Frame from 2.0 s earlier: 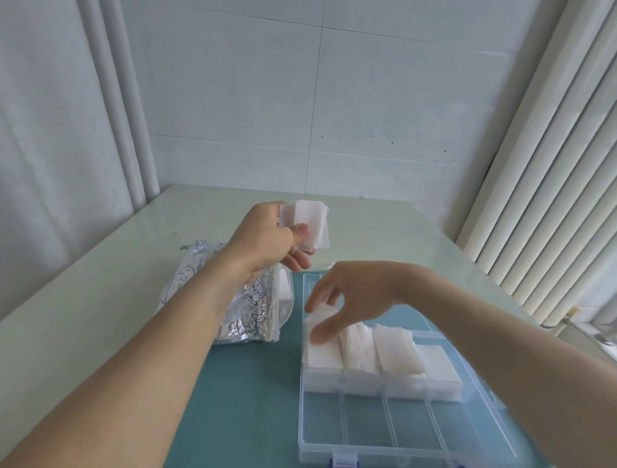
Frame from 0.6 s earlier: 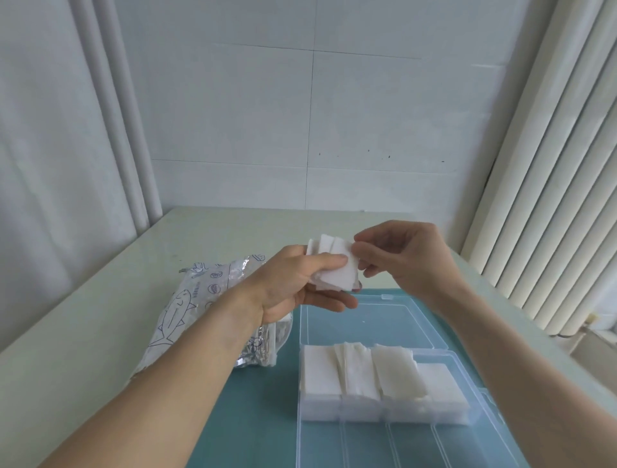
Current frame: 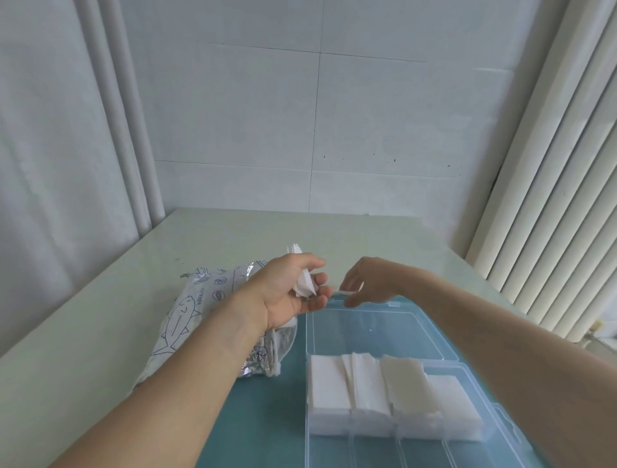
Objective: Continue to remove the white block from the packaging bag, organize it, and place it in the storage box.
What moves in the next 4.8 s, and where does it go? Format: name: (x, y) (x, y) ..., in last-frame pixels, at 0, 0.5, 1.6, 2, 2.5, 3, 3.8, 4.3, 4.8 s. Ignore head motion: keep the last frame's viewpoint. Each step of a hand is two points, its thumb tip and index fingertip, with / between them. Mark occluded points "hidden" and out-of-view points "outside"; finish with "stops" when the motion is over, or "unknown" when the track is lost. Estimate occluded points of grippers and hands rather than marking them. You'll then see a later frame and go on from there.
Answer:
stack of white cotton pads: (302, 272) (307, 268) (341, 278) (328, 276) (339, 270) (335, 284) (332, 287) (378, 305) (449, 382)
left hand: (326, 266)/(321, 268) (323, 232)/(328, 255) (356, 246)/(371, 257) (364, 265)/(372, 261) (351, 246)/(380, 247) (354, 249)/(370, 268) (362, 286)/(372, 277) (406, 317)/(416, 308) (412, 370)/(419, 368)
right hand: (345, 301)/(341, 289) (357, 246)/(356, 250) (326, 314)/(321, 251) (326, 313)/(317, 255) (330, 299)/(326, 251) (319, 324)/(321, 268) (331, 315)/(322, 274) (378, 294)/(379, 284) (439, 366)/(428, 357)

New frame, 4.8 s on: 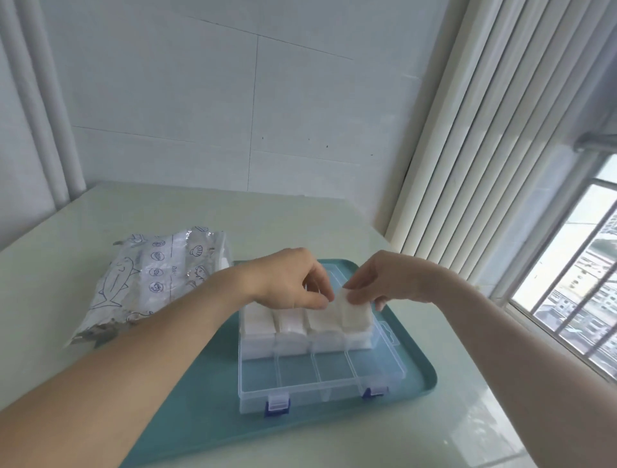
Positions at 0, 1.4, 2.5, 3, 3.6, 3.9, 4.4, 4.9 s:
stack of white cotton pads: hidden hidden hidden (196, 264) (230, 243) (276, 242) (296, 233) (291, 240)
printed foil packaging bag: (156, 280) (156, 280) (154, 280) (148, 287) (144, 285) (141, 286) (167, 267) (167, 267)
left hand: (328, 301)/(332, 300) (322, 270)/(318, 280) (148, 270)/(161, 247) (146, 267)/(155, 247) (170, 256)/(162, 244) (207, 249)/(209, 230) (283, 237)/(277, 232) (266, 259)/(276, 250)
right hand: (349, 301)/(342, 297) (345, 321)/(336, 311) (199, 283)/(200, 253) (185, 282)/(204, 270) (235, 246)/(244, 250) (271, 242)/(275, 249) (298, 236)/(298, 242) (307, 230)/(304, 232)

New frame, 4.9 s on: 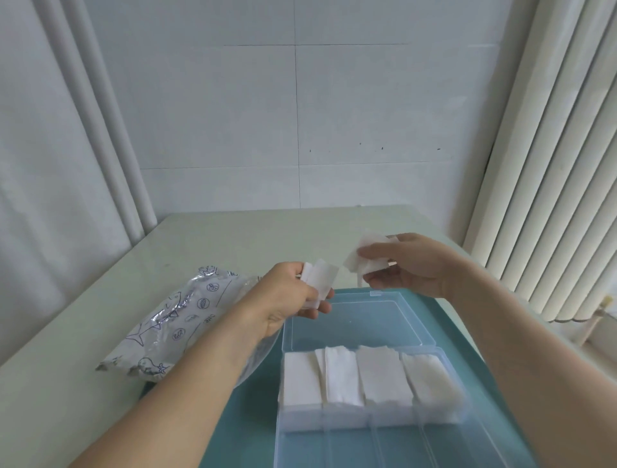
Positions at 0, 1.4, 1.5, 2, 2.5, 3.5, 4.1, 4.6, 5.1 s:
stack of white cotton pads: (339, 271) (334, 277) (335, 277) (354, 283) (328, 266) (323, 282) (324, 277) (316, 274) (324, 289)
left hand: (312, 295)/(323, 282) (319, 282)/(325, 267) (316, 282)/(323, 268) (354, 280)/(357, 281) (323, 268)/(332, 250) (348, 268)/(351, 263) (354, 272)/(361, 259) (341, 252)/(355, 252) (354, 313)/(341, 303)
right hand: (357, 258)/(355, 260) (368, 282)/(359, 257) (370, 282)/(363, 257) (353, 280)/(361, 269) (345, 240)/(352, 249) (337, 317)/(320, 231) (320, 318)/(310, 254) (318, 310)/(308, 242) (327, 268)/(318, 255)

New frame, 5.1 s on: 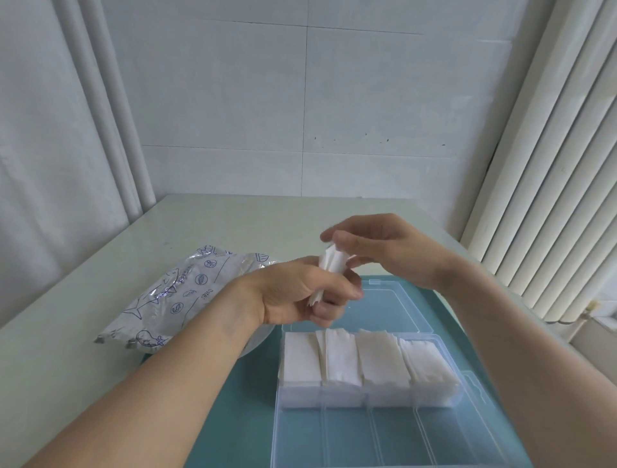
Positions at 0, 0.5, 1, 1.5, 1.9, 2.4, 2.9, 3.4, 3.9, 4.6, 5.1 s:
stack of white cotton pads: (329, 271) (323, 263) (325, 257) (329, 261) (330, 260) (330, 263) (332, 273) (418, 258) (426, 365) (429, 372) (425, 367)
left hand: (357, 296)/(345, 285) (347, 236)/(357, 276) (355, 234)/(362, 241) (363, 251)/(369, 251) (360, 254)/(367, 246) (365, 251)/(378, 251) (374, 285)/(372, 278) (388, 296)/(386, 281) (383, 359)/(394, 358) (369, 290)/(356, 299) (224, 307)/(217, 306)
right hand: (333, 251)/(324, 238) (369, 202)/(367, 205) (325, 293)/(311, 223) (320, 300)/(310, 223) (324, 293)/(322, 248) (326, 301)/(314, 247) (344, 314)/(311, 252) (415, 246)/(405, 247) (413, 341)/(408, 335) (422, 381)/(409, 360) (312, 275)/(312, 267)

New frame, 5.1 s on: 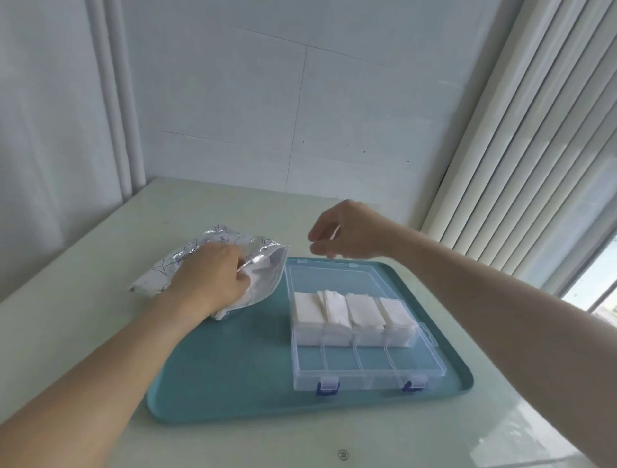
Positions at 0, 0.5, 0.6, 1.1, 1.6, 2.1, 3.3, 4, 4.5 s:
stack of white cotton pads: hidden hidden hidden hidden (222, 244) (241, 258) (306, 235) (337, 255) (319, 238)
printed foil packaging bag: (212, 268) (200, 269) (199, 269) (200, 268) (201, 258) (208, 271) (216, 269) stops
left hand: (245, 271)/(238, 270) (186, 246)/(194, 257) (187, 249)/(196, 259) (196, 237)/(201, 249) (176, 233)/(177, 247) (195, 245)/(189, 264) (229, 210)/(236, 216) (352, 222)/(365, 255) (325, 219)/(330, 240)
right hand: (320, 248)/(319, 243) (211, 268)/(222, 268) (206, 268)/(222, 271) (219, 268)/(218, 262) (232, 246)/(235, 240) (236, 253)/(243, 235) (303, 235)/(297, 237) (346, 249)/(344, 257) (336, 238)/(342, 238)

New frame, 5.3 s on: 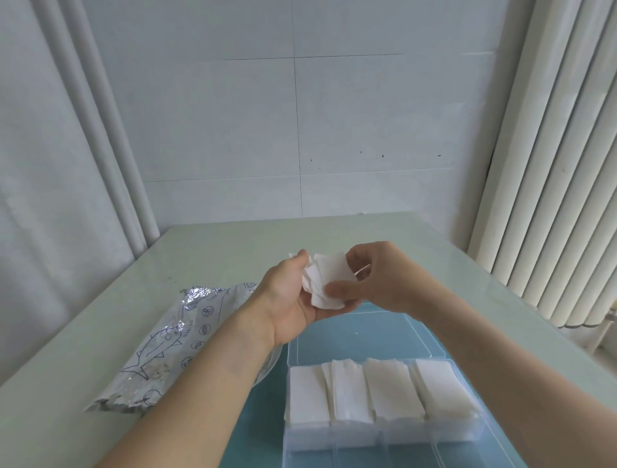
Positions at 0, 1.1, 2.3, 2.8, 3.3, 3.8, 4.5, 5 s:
stack of white cotton pads: (326, 280) (328, 276) (328, 293) (324, 292) (329, 287) (325, 295) (328, 307) (346, 272)
left hand: (307, 252)/(343, 272) (314, 239)/(355, 273) (343, 266)/(355, 269) (352, 270)/(355, 256) (356, 263)/(359, 261) (354, 283)/(355, 276) (358, 297)/(359, 289) (328, 308)/(318, 306)
right hand: (327, 290)/(340, 279) (347, 250)/(351, 255) (339, 270)/(348, 280) (319, 330)/(302, 239) (307, 321)/(318, 282) (306, 339)/(309, 280) (314, 345)/(327, 304) (350, 256)/(349, 267)

